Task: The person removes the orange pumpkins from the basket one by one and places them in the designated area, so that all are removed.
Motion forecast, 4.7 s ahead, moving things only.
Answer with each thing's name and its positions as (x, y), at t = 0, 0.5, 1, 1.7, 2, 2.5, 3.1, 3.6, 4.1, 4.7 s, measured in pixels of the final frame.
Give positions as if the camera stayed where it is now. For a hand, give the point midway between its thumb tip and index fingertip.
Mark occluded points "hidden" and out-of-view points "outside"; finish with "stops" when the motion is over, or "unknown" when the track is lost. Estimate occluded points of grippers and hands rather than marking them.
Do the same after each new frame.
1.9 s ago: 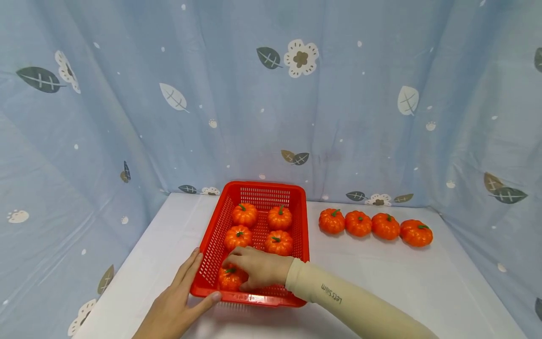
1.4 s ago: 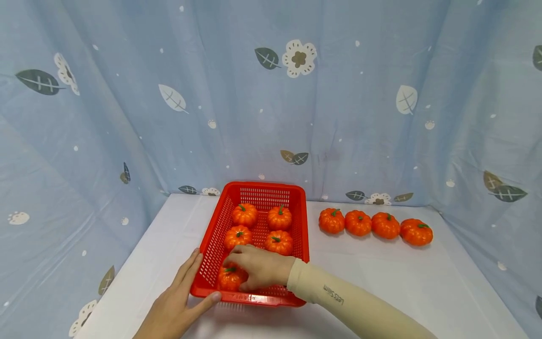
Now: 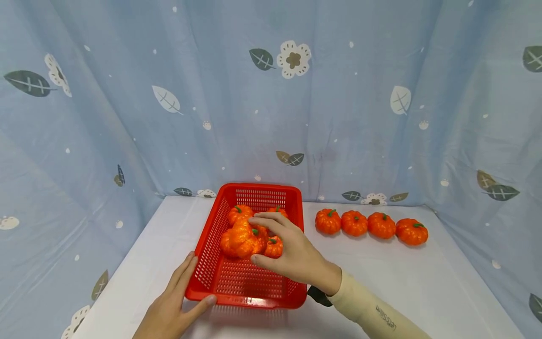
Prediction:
orange pumpkin: (242, 241) (285, 224) (324, 226) (334, 240) (331, 244) stops
right hand: (246, 242) (291, 228) (326, 229) (335, 244) (331, 247) (330, 247) (322, 236) (284, 246) (265, 244) (259, 245)

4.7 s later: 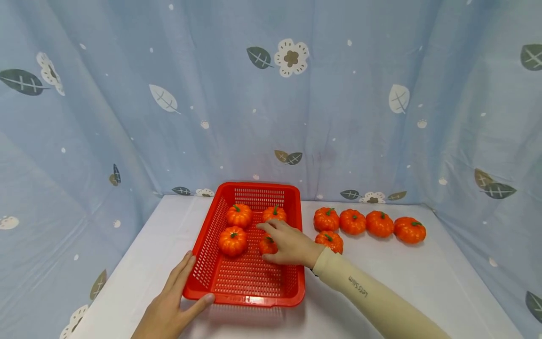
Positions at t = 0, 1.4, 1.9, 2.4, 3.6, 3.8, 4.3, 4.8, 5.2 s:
orange pumpkin: (272, 246) (265, 245) (264, 236) (293, 228) (361, 229) (361, 236) (360, 243) stops
right hand: (257, 244) (256, 249) (255, 240) (286, 230) (355, 230) (355, 237) (354, 244) stops

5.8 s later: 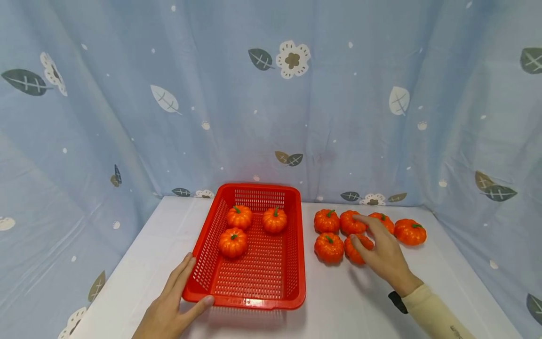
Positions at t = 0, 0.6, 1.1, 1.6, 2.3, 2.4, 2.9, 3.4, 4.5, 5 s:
orange pumpkin: (274, 220) (274, 220) (274, 220) (274, 220) (273, 220) (274, 221) (272, 224) (270, 216) (288, 211) (326, 219)
right hand: (353, 229) (315, 228) (282, 228) (267, 220) (265, 219) (265, 221) (264, 225) (261, 218) (280, 214) (320, 223)

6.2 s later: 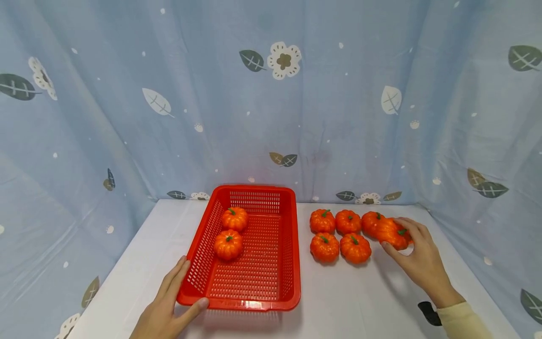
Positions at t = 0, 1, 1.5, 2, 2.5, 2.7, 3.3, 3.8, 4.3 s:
orange pumpkin: (392, 234) (387, 249) stops
right hand: (389, 235) (383, 248) (385, 247) (379, 237) (321, 231) (292, 229) (238, 228) (222, 227) (220, 235)

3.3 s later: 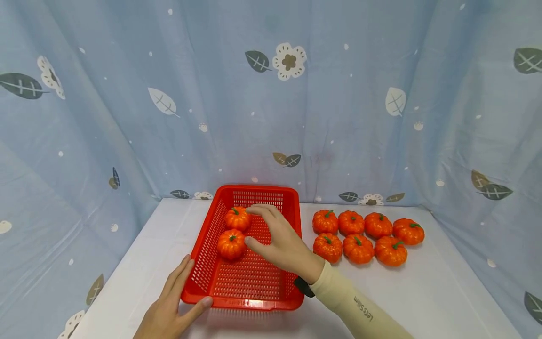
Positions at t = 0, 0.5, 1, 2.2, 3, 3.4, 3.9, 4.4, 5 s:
orange pumpkin: (231, 244) (231, 244) (231, 245) (230, 246) (225, 234) (230, 230) (245, 222) (281, 218) (331, 219)
right hand: (242, 227) (226, 226) (224, 235) (224, 246) (219, 236) (223, 232) (241, 223) (277, 220) (328, 221)

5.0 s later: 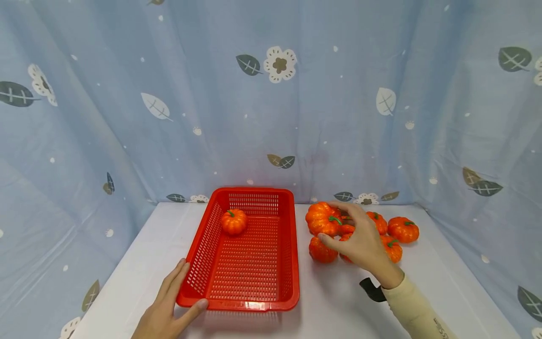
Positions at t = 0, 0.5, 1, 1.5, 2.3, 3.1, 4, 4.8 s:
orange pumpkin: (324, 219) (372, 226) (408, 230) (421, 245) (417, 251) stops
right hand: (322, 221) (374, 227) (410, 229) (422, 243) (422, 250) (419, 241) (319, 231) (262, 227)

